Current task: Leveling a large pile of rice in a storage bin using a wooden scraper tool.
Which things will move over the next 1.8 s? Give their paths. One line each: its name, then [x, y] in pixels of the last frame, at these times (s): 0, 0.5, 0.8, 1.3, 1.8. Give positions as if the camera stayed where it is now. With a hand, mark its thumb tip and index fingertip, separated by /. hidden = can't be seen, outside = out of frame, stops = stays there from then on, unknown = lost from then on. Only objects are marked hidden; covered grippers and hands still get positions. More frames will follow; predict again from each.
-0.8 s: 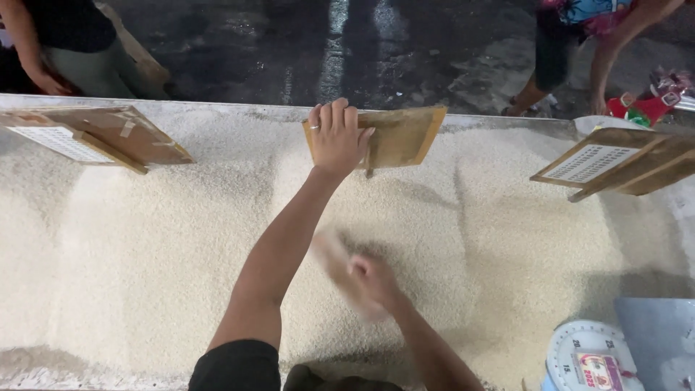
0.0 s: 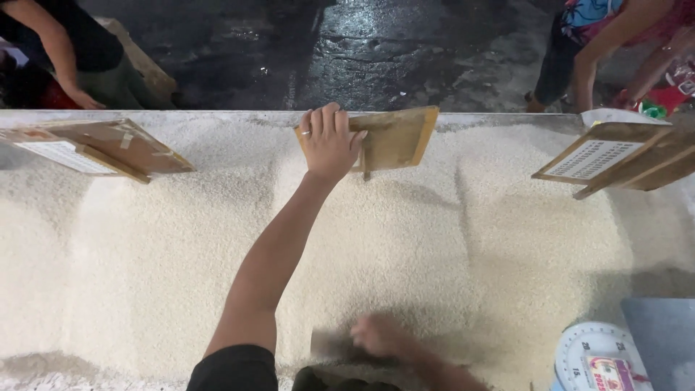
wooden scraper: [345, 344] [377, 260] [348, 349] [375, 315] [403, 246]
right hand: [360, 337]/[369, 342] [391, 257]/[397, 275] [359, 347]/[366, 351] [382, 318]/[386, 326] [416, 254]/[414, 256]

